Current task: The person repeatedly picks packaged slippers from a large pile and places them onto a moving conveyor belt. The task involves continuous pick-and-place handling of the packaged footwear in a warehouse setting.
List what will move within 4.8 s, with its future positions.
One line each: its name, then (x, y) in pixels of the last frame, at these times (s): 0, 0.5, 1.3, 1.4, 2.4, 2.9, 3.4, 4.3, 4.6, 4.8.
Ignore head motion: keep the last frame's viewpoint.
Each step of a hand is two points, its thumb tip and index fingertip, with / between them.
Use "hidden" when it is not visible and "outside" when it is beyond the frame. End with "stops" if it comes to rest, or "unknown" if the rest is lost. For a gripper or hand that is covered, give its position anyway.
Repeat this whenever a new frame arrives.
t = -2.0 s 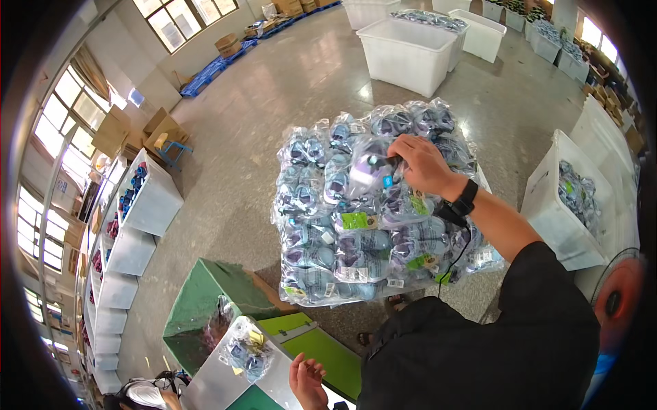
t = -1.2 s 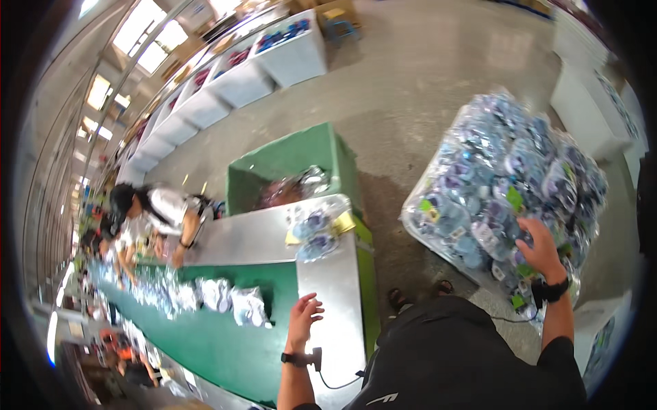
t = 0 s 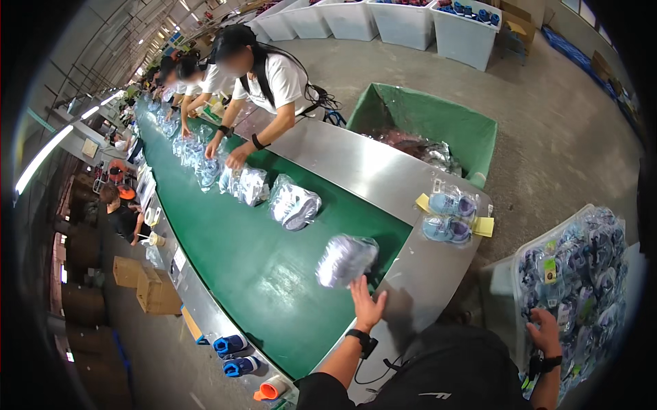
bagged pair of blue-purple slippers: (346, 260) (365, 275) (544, 323) (546, 328) (603, 355) stops
bagged pair of blue-purple slippers: (295, 202) (295, 202) (295, 202) (295, 202) (295, 202) (295, 202) (295, 202) (327, 225) (359, 262) (359, 262)
left hand: (384, 294)/(363, 277) (347, 278)/(354, 277) (507, 285)/(513, 290) (512, 290)/(517, 295) (505, 320)/(506, 310) (473, 309)/(470, 299) (423, 290)/(418, 281) (352, 249)/(332, 234) (366, 276)/(366, 270) (342, 270)/(354, 265)
right hand: (530, 329)/(535, 312) (528, 323)/(533, 310) (507, 349)/(535, 318) (508, 347)/(537, 318) (584, 359)/(597, 352) (587, 359)/(597, 353) (553, 346)/(562, 334) (533, 337)/(541, 322) (528, 338)/(534, 323) (526, 337)/(533, 323)

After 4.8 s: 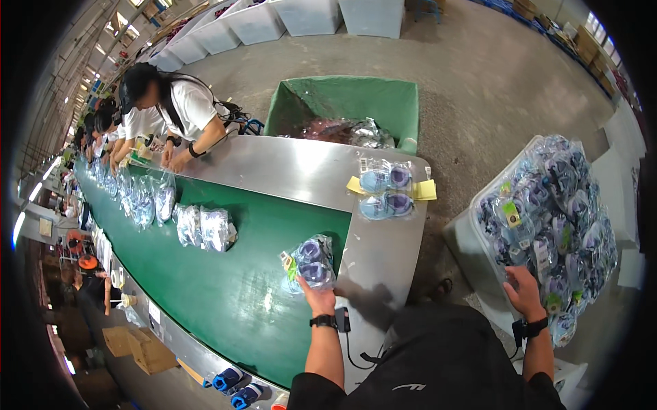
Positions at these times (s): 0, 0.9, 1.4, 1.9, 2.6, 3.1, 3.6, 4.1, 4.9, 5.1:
bagged pair of blue-purple slippers: (310, 263) (502, 282) (557, 311) (596, 311) (580, 313) stops
bagged pair of blue-purple slippers: (217, 230) (217, 230) (217, 230) (217, 230) (217, 230) (217, 230) (217, 230) (247, 238) (293, 263) (315, 255)
left hand: (299, 275)/(309, 267) (448, 259)/(455, 260) (532, 288)/(530, 289) (514, 294)/(512, 281) (437, 300)/(431, 288) (345, 293)/(337, 284) (215, 306)/(208, 309) (251, 236)/(240, 238) (282, 267)/(291, 259) (288, 265)/(304, 257)
right hand: (508, 286)/(510, 270) (475, 307)/(495, 270) (534, 325)/(552, 303) (579, 319)/(591, 315) (565, 314)/(573, 305) (539, 301)/(545, 289) (526, 291)/(530, 279) (504, 299)/(507, 286) (499, 299)/(502, 286) (499, 301)/(503, 285)

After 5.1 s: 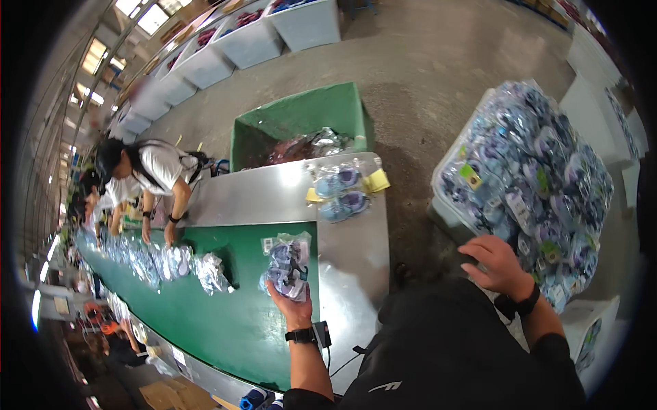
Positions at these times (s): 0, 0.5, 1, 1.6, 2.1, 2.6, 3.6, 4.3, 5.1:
bagged pair of blue-purple slippers: (287, 266) (469, 256) (568, 225) (573, 221) stops
bagged pair of blue-purple slippers: (212, 273) (212, 273) (212, 273) (212, 273) (212, 273) (212, 273) (276, 272) (422, 266) (535, 198)
left hand: (267, 281)/(281, 271) (407, 247)/(427, 246) (451, 248)/(457, 247) (376, 262)/(379, 257) (242, 339)/(238, 338) (220, 302)/(217, 304) (282, 275)/(289, 266) (344, 251)/(380, 239) (333, 266)/(341, 262)
right hand: (468, 268)/(465, 252) (484, 264)/(484, 242) (570, 251)/(582, 233) (566, 250)/(571, 237) (540, 221)/(540, 206) (491, 228)/(488, 214) (477, 243)/(474, 228) (441, 280)/(428, 258) (532, 225)/(539, 212)

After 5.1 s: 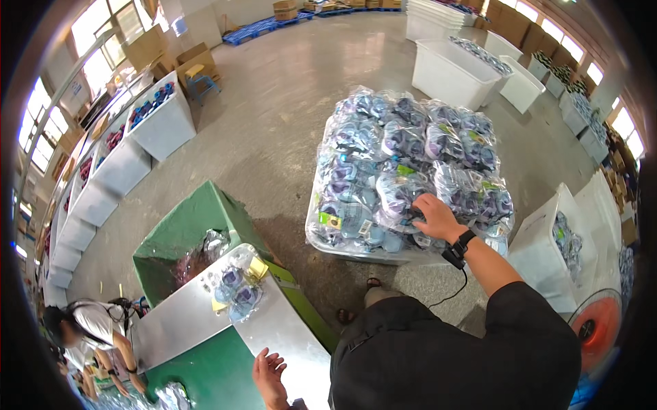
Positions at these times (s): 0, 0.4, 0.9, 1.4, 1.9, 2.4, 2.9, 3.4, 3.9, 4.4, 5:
left hand: (258, 358)/(265, 350) (244, 375)/(247, 369) (254, 381)/(255, 377) (286, 374)/(293, 369) (285, 373)/(293, 368) (285, 373)/(292, 368) (283, 372)/(290, 366) (321, 372)/(325, 368) (371, 395)/(374, 392) (348, 387)/(351, 384) (353, 383)/(356, 382)
right hand: (416, 221)/(416, 205) (409, 222)/(406, 209) (387, 232)/(381, 226) (381, 257)/(375, 251) (387, 261)/(382, 256) (393, 263)/(388, 257) (381, 264)/(373, 256) (336, 267)/(324, 264) (329, 281)/(316, 282) (350, 265)/(337, 264) (350, 275)/(337, 276)

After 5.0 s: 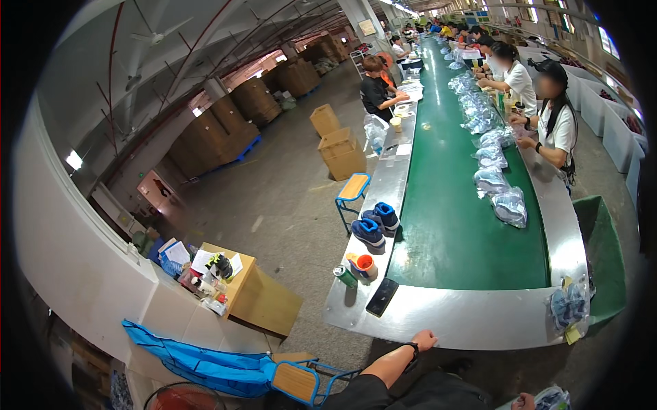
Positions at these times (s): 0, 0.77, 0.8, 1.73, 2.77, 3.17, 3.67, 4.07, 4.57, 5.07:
bagged pair of blue-purple slippers: (509, 206) (509, 206) (509, 206) (509, 206) (501, 255) (503, 252) (541, 313) (542, 365) hidden hidden
left hand: (437, 338)/(433, 339) (439, 302)/(435, 302) (437, 297)/(435, 296) (493, 221)/(488, 215) (482, 251)/(478, 259) (491, 250)/(488, 256) (530, 293)/(530, 302) (534, 347)/(544, 335) (526, 318)/(526, 319) (515, 294)/(514, 294)
right hand: (516, 403)/(523, 393) outside/(515, 407) outside/(515, 408) outside outside outside/(520, 407) (549, 351)/(558, 348) (539, 380)/(540, 384) unknown

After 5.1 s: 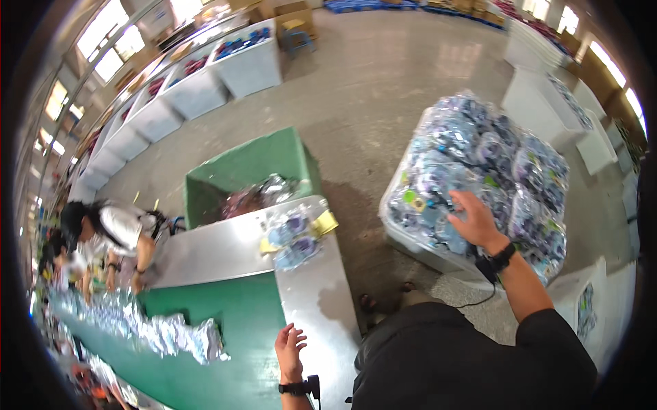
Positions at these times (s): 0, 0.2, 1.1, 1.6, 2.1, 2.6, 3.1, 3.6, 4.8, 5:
bagged pair of blue-purple slippers: (207, 341) (207, 341) (220, 337) (257, 355) (264, 359) (271, 340) (313, 284) (415, 283) (486, 108) (485, 104)
left hand: (293, 330)/(293, 325) (277, 329)/(276, 324) (234, 340)/(217, 343) (261, 367)/(263, 358) (255, 371)/(247, 386) (265, 358)/(254, 358) (288, 308)/(296, 291) (370, 254)/(402, 255) (323, 330)/(319, 323) (320, 322)/(317, 315)
right hand: (453, 218)/(452, 193) (447, 234)/(443, 211) (449, 279)/(443, 265) (439, 278)/(432, 264) (436, 281)/(429, 269) (426, 278)/(419, 265) (410, 273)/(392, 253) (466, 275)/(441, 238) (484, 129)/(487, 109) (494, 128)/(495, 110)

